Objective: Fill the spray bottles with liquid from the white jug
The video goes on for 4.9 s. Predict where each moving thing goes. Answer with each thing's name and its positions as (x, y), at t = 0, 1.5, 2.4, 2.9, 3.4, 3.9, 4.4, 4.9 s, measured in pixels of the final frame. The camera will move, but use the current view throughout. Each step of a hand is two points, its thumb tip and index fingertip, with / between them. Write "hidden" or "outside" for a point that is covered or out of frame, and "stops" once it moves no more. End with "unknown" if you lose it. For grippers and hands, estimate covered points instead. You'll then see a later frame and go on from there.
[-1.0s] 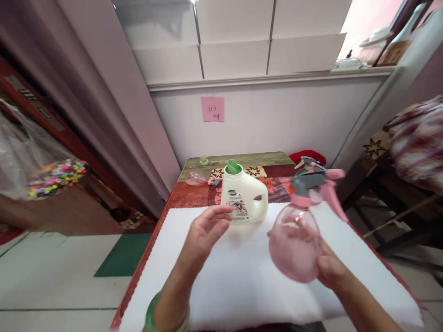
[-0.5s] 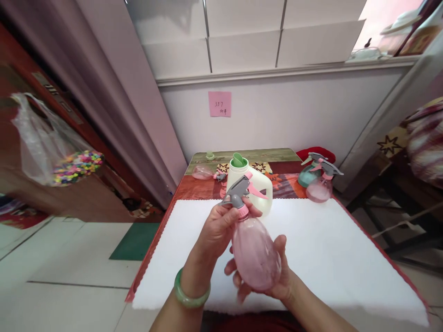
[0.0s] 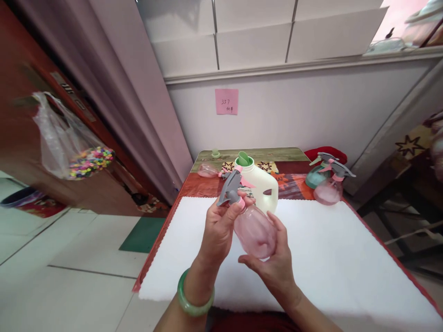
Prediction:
translucent pink spray bottle: (255, 231) (298, 204) (280, 159) (277, 157) (274, 156) (272, 150) (270, 147) (265, 138)
grey and pink trigger spray head: (232, 187) (184, 201) (197, 208) stops
left hand: (240, 201)/(243, 195) (179, 205)/(180, 195) (198, 213)/(202, 210) stops
right hand: (243, 255)/(270, 212) (289, 219)/(312, 197) (279, 173)/(289, 144) (279, 171)/(284, 139) (280, 169)/(280, 136) (281, 162)/(270, 130) (280, 157)/(262, 125) (276, 147)/(253, 118)

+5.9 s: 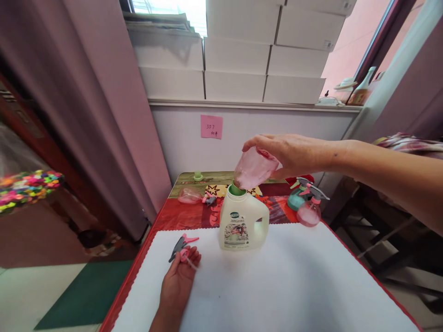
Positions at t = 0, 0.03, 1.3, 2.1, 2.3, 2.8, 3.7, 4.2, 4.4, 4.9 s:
translucent pink spray bottle: (255, 167) (255, 167) (253, 167) (291, 184) (287, 234) (278, 257) (259, 271) (259, 276) (259, 273) (260, 288)
grey and pink trigger spray head: (181, 245) (181, 245) (182, 246) (177, 242) (159, 218) (172, 205) (211, 221) (210, 226) (213, 226) (216, 225)
left hand: (181, 254)/(186, 248) (181, 254)/(187, 248) (182, 253)/(188, 247) (177, 249)/(182, 238) (158, 228)/(166, 215) (170, 219)/(185, 211) (214, 235)/(223, 231) (216, 239)/(224, 235) (220, 241)/(228, 238) (223, 252)/(235, 243)
right hand: (269, 175)/(242, 152) (268, 174)/(242, 153) (269, 172)/(241, 150) (292, 198)/(299, 168) (293, 252)/(292, 215) (286, 285)/(286, 238) (256, 286)/(283, 277) (256, 286)/(273, 294) (254, 287)/(274, 288) (279, 264)/(240, 285)

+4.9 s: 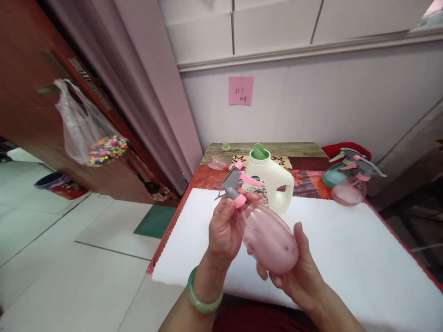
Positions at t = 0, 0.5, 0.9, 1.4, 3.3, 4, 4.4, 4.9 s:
translucent pink spray bottle: (270, 239) (264, 236) (257, 230) (249, 235) (216, 173) stops
grey and pink trigger spray head: (233, 182) (230, 180) (221, 184) (218, 187) (236, 173) stops
translucent pink spray bottle: (349, 191) (349, 191) (349, 191) (349, 191) hidden (319, 267) (291, 248) (288, 223)
grey and pink trigger spray head: (366, 167) (366, 167) (366, 167) (366, 167) hidden (290, 194) (268, 183) (262, 168)
left hand: (233, 197)/(246, 194) (227, 195)/(235, 190) (223, 196)/(230, 194) (220, 199)/(230, 197) unknown
right hand: (290, 220)/(250, 230) (253, 253)/(268, 216) (258, 253)/(262, 214) (248, 253)/(247, 222) unknown

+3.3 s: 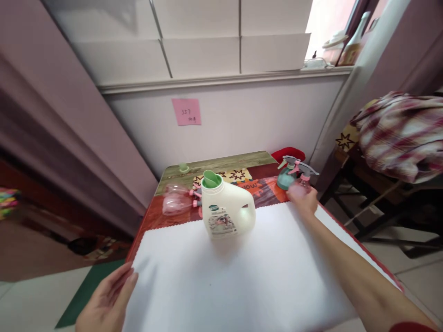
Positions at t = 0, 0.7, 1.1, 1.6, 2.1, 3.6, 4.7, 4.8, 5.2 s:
translucent pink spray bottle: hidden (266, 327) (245, 308) (240, 272) (243, 274) (257, 178) (253, 171) (252, 171) (249, 167)
grey and pink trigger spray head: hidden (230, 236) (213, 228) (205, 210) (210, 206) (162, 253) (165, 246) (166, 246) (164, 243)

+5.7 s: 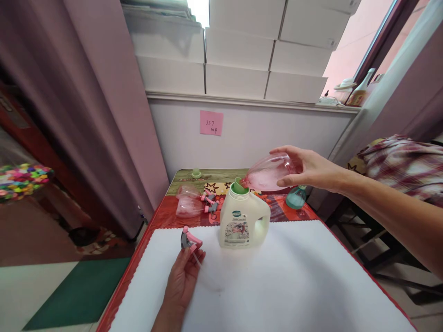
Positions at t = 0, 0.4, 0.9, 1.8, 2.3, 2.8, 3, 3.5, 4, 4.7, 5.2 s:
translucent pink spray bottle: (271, 173) (266, 168) (255, 161) (252, 159) (259, 162) (289, 231) (274, 270) (278, 272) (265, 267) (276, 279) (278, 284)
grey and pink trigger spray head: (188, 240) (188, 238) (188, 238) (189, 238) (190, 238) (177, 236) (163, 218) (171, 211) (215, 222) (227, 228) (230, 228)
left hand: (190, 248)/(191, 245) (191, 248)/(192, 246) (191, 248)/(192, 246) (192, 247)/(194, 246) (192, 246)/(193, 247) (178, 242)/(182, 236) (163, 231)/(171, 221) (172, 223)/(182, 216) (223, 229)/(224, 228) (235, 233)/(233, 233) (242, 237)/(243, 237)
right hand: (276, 183)/(268, 155) (272, 178)/(263, 151) (262, 172)/(243, 142) (257, 170)/(240, 141) (266, 170)/(250, 137) (301, 228)/(285, 219) (286, 281)/(279, 247) (288, 291)/(283, 250) (262, 298)/(274, 244) (259, 289)/(292, 269) (257, 292)/(291, 280)

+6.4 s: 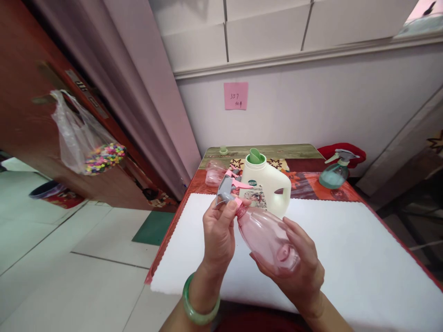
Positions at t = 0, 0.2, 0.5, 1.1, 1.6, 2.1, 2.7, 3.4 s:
translucent pink spray bottle: (269, 240) (269, 240) (269, 244) (270, 248) (261, 252) (264, 248) (250, 249) (260, 241)
grey and pink trigger spray head: (227, 189) (227, 191) (226, 192) (227, 195) (225, 198) (222, 197) (213, 197) (219, 195)
left hand: (236, 199)/(239, 200) (238, 199)/(238, 200) (237, 202)/(237, 205) (233, 212)/(240, 204) (228, 210)/(239, 207) (223, 204)/(237, 201) (224, 203)/(231, 200) (225, 197)/(238, 195)
right hand: (254, 247)/(291, 229) (255, 247)/(291, 231) (258, 246)/(286, 238) (275, 262)/(269, 227) (275, 227)/(242, 254) (250, 269)/(272, 229) (275, 243)/(259, 227) (250, 259)/(277, 226)

